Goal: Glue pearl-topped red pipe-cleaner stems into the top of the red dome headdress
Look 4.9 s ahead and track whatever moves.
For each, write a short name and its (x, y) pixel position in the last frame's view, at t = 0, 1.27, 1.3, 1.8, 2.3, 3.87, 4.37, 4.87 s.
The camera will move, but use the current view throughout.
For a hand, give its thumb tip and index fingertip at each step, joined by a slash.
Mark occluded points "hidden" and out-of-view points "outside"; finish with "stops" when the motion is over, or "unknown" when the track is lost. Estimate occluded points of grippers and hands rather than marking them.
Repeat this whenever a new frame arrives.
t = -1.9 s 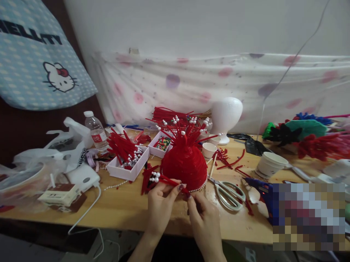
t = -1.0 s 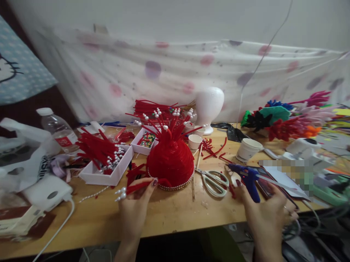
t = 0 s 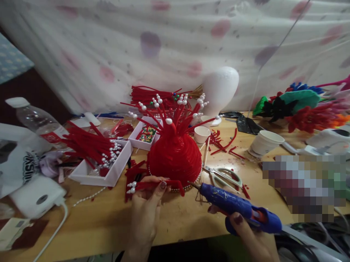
bunch of pearl-topped red pipe-cleaner stems: (155, 185) (156, 181) (156, 181) (158, 180) (157, 181) (144, 184) (119, 143) (136, 123)
blue hot glue gun: (240, 208) (227, 201) (227, 201) (224, 203) (224, 204) (264, 172) stops
left hand: (166, 183)/(158, 181) (165, 179)/(157, 177) (165, 179)/(157, 177) (163, 178)/(158, 176) (163, 178)/(158, 176) (152, 183)/(145, 179) (139, 142)/(131, 140) (150, 131)/(149, 129)
right hand: (230, 207)/(213, 212) (219, 206)/(214, 213) (219, 207)/(214, 214) (216, 206)/(208, 215) (213, 204)/(211, 212) (249, 170)/(252, 180) (276, 207)/(284, 200) (226, 181)/(220, 181)

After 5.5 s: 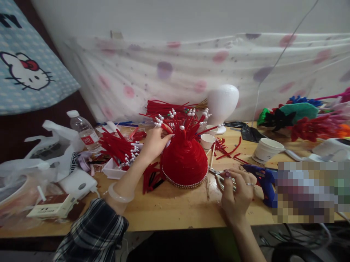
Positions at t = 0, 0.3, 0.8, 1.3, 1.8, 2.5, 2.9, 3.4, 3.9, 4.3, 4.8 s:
right hand: (228, 175)/(222, 176) (227, 175)/(221, 177) (219, 178)/(216, 185) (217, 176)/(215, 186) (214, 176)/(213, 186) (214, 176)/(215, 188) (213, 177)/(215, 190) (213, 178)/(214, 190) (216, 176)/(214, 185) (219, 175)/(216, 178) (219, 176)/(215, 183)

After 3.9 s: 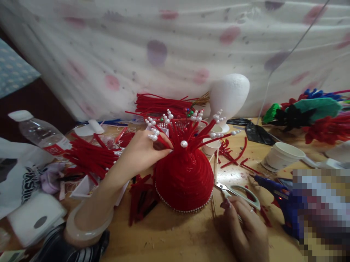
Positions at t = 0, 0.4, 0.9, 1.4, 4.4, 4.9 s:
bunch of pearl-topped red pipe-cleaner stems: (160, 139) (161, 138) (161, 139) (161, 138) (168, 138) (170, 138)
right hand: (227, 204)/(225, 216) (231, 201)/(227, 205) (231, 204)/(225, 211) (242, 199)/(247, 226) unknown

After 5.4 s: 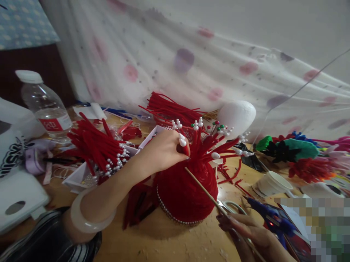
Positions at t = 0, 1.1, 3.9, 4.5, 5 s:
bunch of pearl-topped red pipe-cleaner stems: (185, 147) (185, 140) stops
thin wooden stick: (215, 202) (223, 208) (237, 211) (238, 202) (233, 187)
left hand: (186, 158)/(190, 160) (186, 156)/(191, 152) stops
right hand: (227, 223)/(215, 221) (237, 223)/(221, 210) (247, 217)/(243, 211) (233, 195)/(224, 198) (236, 180)/(227, 199)

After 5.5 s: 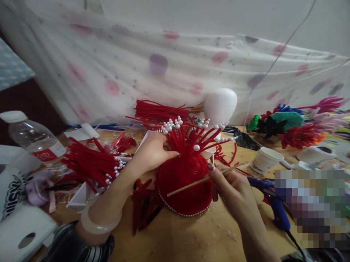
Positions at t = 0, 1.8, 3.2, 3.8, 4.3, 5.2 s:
bunch of pearl-topped red pipe-cleaner stems: (171, 137) (163, 139) (163, 140) (167, 139) stops
blue hot glue gun: (272, 192) (272, 192) (309, 203) (215, 170) (205, 163) (203, 162)
thin wooden stick: (207, 178) (204, 193) (216, 191) stops
left hand: (178, 155)/(180, 153) (178, 150)/(177, 147) (175, 149)/(174, 148) (171, 149)/(173, 150) (171, 150)/(175, 147) (172, 149)/(171, 149)
right hand: (211, 166)/(215, 190) (214, 211)/(206, 203) (275, 196)/(282, 197) (198, 171)/(209, 183) (191, 165)/(209, 182) (190, 164)/(206, 181)

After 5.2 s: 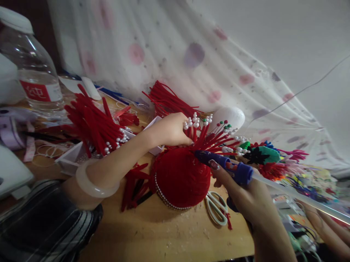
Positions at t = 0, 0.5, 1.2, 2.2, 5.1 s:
blue hot glue gun: (226, 165) (225, 167) (265, 215) (253, 211) (253, 211)
right hand: (212, 163)/(218, 182) (209, 167)/(211, 178) (255, 205)/(244, 219) (239, 216)/(245, 224) (269, 245)/(251, 251)

